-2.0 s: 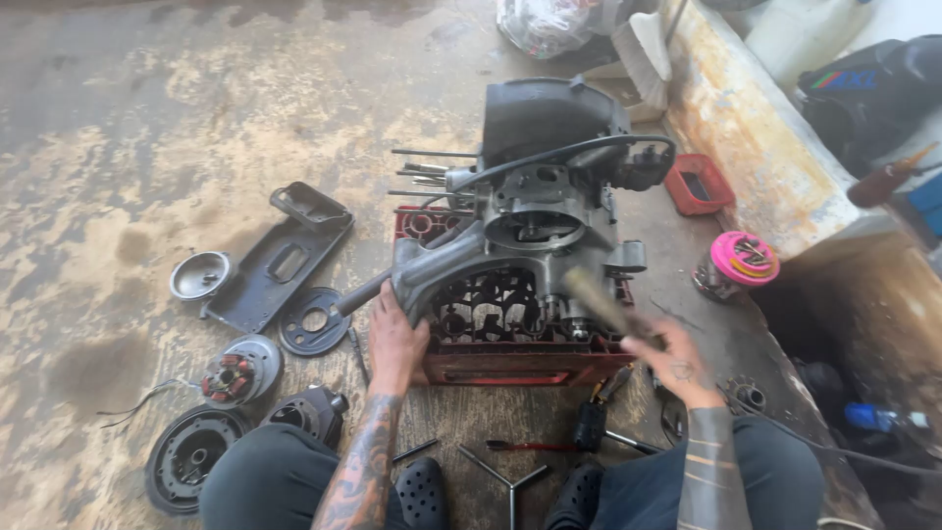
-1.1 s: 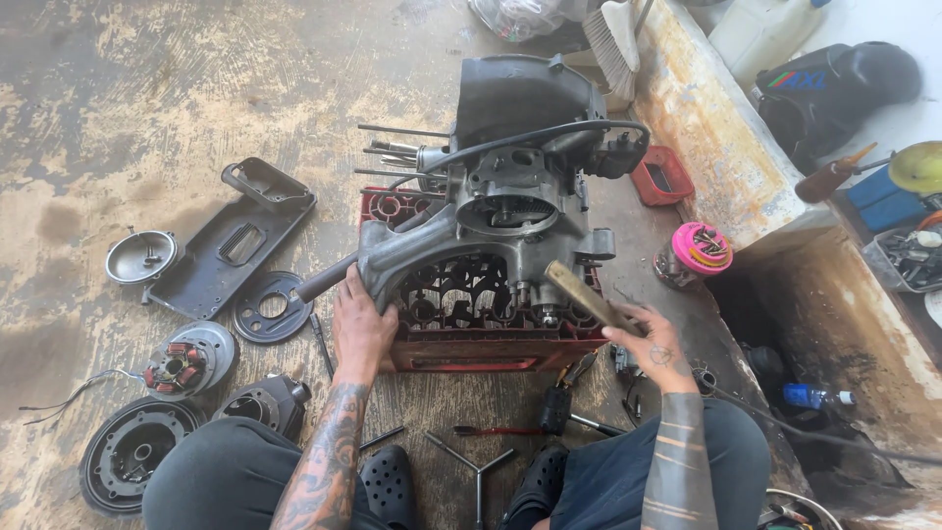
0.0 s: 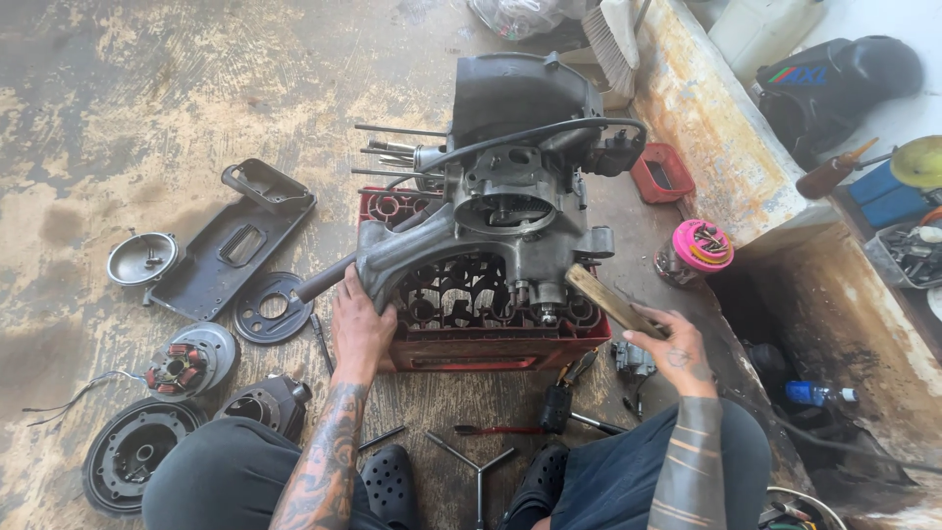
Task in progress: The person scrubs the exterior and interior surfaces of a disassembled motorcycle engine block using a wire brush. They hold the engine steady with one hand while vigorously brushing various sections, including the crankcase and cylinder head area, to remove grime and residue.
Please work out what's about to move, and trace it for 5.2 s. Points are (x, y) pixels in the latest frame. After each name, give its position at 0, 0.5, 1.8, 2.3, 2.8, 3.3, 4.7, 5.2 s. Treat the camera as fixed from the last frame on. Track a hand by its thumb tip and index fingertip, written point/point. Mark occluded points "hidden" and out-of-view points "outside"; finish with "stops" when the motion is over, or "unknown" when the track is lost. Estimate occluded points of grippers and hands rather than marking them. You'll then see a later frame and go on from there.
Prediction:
wooden-handled wire brush: (612, 302) (579, 295) (566, 307) (554, 298) (563, 303) (584, 289) (603, 280) (589, 284)
right hand: (622, 335)/(634, 308) (588, 325)/(601, 303) (580, 311)/(567, 308) (571, 325)/(578, 308) (574, 335)/(585, 309) (593, 315)/(607, 297) (602, 302)/(614, 280) (588, 287)/(589, 271)

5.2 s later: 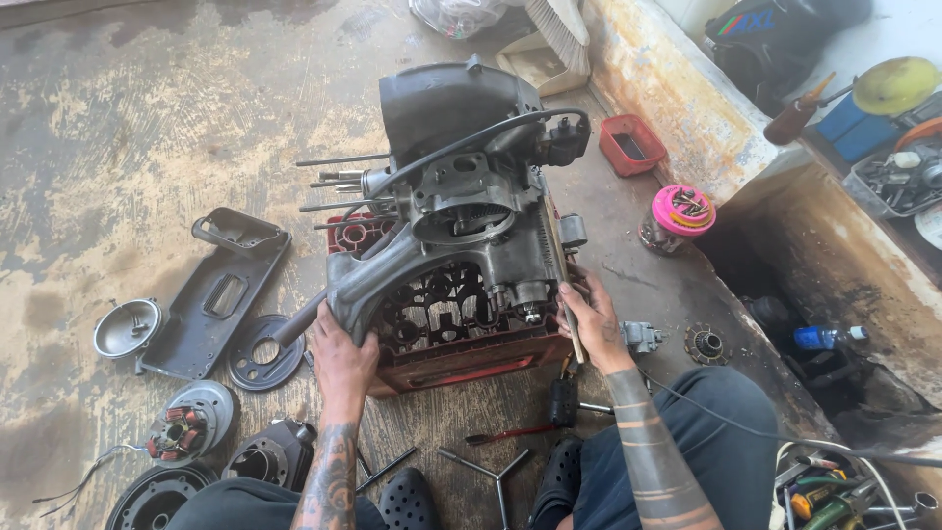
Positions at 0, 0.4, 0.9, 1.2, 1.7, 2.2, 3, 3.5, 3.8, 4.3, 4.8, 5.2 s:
wooden-handled wire brush: (562, 280) (554, 274) (538, 268) (527, 270) (536, 266) (532, 280) (541, 275) (545, 272) (547, 265) (549, 267) (529, 265) (488, 272)
right hand: (561, 283)/(561, 266) (556, 284)/(554, 268) (544, 274)/(533, 263) (538, 278)/(524, 267) (538, 280)/(528, 267) (523, 296)/(538, 270) (548, 280)/(532, 264) (551, 286)/(541, 264) (535, 285)/(559, 240) (546, 283)/(556, 243) (517, 289)/(538, 240) (469, 307)/(494, 255)

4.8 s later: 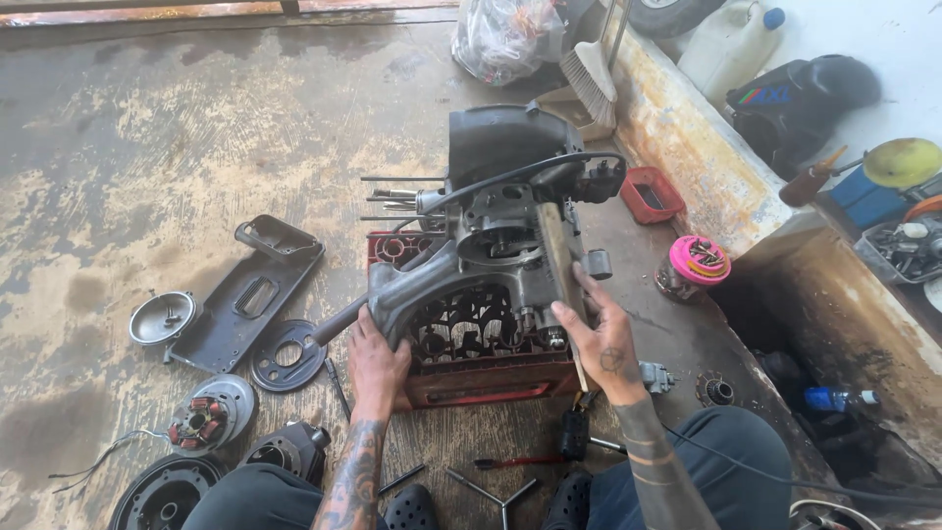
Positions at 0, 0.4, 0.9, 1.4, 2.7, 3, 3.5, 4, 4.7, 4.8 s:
wooden-handled wire brush: (565, 286) (530, 286) (578, 285) (590, 297) (618, 332) (637, 326) (611, 327) (601, 327) (587, 315) (589, 307)
right hand: (553, 306)/(574, 264) (512, 317)/(536, 272) (553, 296)/(588, 261) (590, 303)/(591, 275) (634, 325)/(602, 320) (647, 321)/(631, 321) (618, 324)/(600, 313) (600, 333)/(606, 311) (568, 336)/(590, 292) (569, 324)/(590, 288)

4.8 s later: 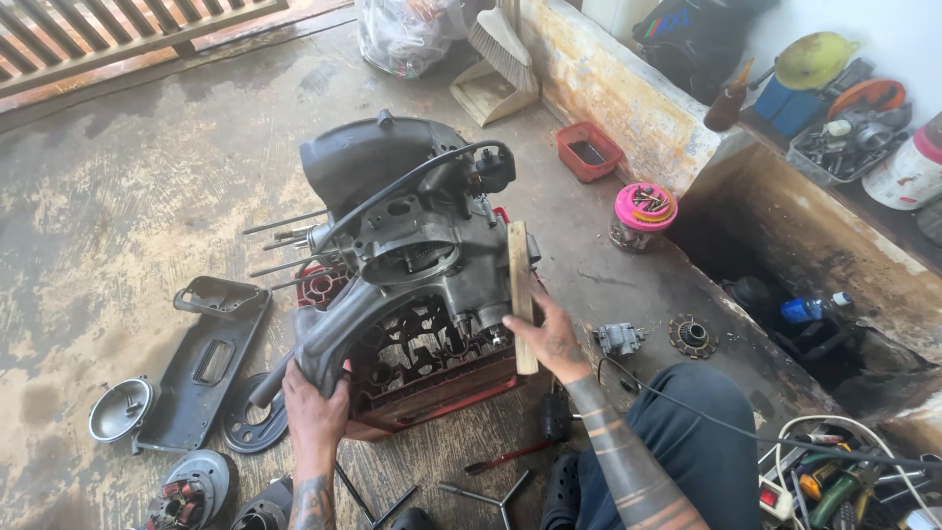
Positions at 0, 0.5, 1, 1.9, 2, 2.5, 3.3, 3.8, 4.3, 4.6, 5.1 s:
wooden-handled wire brush: (521, 297) (542, 309) (516, 328) (531, 329) (533, 323) (508, 335) (554, 293) (392, 371) (296, 328) (355, 364) (309, 336)
left hand: (344, 380)/(288, 358) (344, 379)/(292, 356) (350, 381)/(300, 356) (348, 380)/(299, 356) (349, 381)/(299, 357) (347, 382)/(300, 358) (346, 382)/(299, 357) (315, 385)/(295, 359) (335, 389)/(320, 368) (337, 387)/(320, 364) (319, 394)/(315, 369)
right hand: (503, 321)/(520, 277) (524, 327)/(558, 279) (513, 355)/(519, 305) (534, 335)/(528, 315) (533, 330)/(531, 311) (514, 340)/(501, 334) (561, 327)/(554, 290) (421, 411)/(408, 371) (321, 353)/(307, 332) (382, 400)/(374, 365) (336, 370)/(322, 338)

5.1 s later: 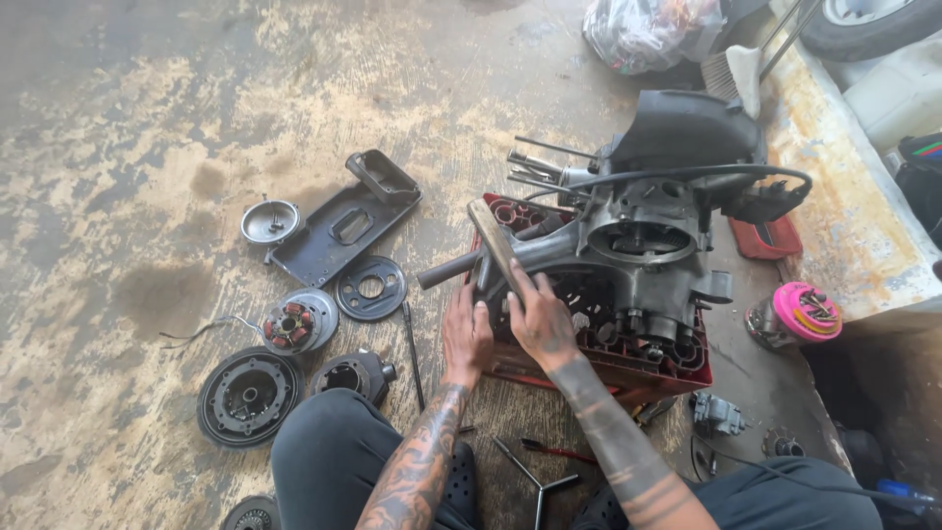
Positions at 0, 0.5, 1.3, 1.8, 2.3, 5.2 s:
wooden-handled wire brush: (502, 256) (523, 317) (521, 322) (528, 330) (820, 288) outside
left hand: (483, 308)/(483, 286) (475, 302)/(482, 286) (480, 298)/(479, 288) (490, 331)/(446, 294) (338, 509)/(358, 452) outside
right hand: (509, 297)/(509, 263) (527, 362)/(532, 323) (531, 369)/(534, 333) (544, 377)/(542, 339) (813, 355)/(849, 324) outside

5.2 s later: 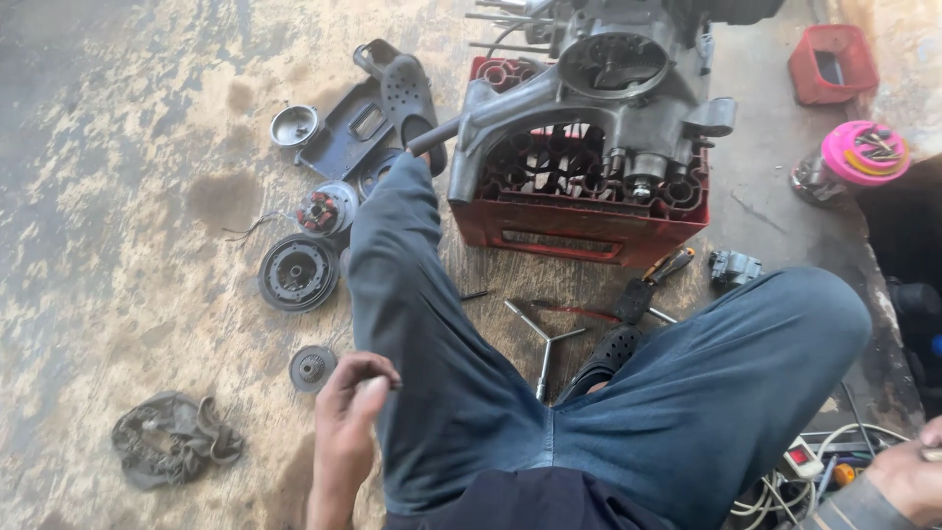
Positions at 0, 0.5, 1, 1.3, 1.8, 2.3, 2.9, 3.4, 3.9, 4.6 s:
wooden-handled wire brush: (930, 453) (937, 388) (927, 372) outside (899, 112) (722, 142) (656, 145) (655, 134) (647, 139) (663, 130)
left hand: (381, 385)/(381, 380) (418, 382)/(401, 383) (422, 391)/(418, 388) (452, 310)/(443, 293) (493, 182)/(487, 164) (479, 157)/(457, 128) (475, 152)/(459, 128) stops
right hand: (939, 454)/(916, 441) outside/(931, 389) outside outside/(940, 275) (849, 150)/(848, 146) (707, 166)/(727, 148) (631, 171)/(659, 137) (636, 172)/(665, 129) (616, 176)/(657, 134) (642, 176)/(685, 119)

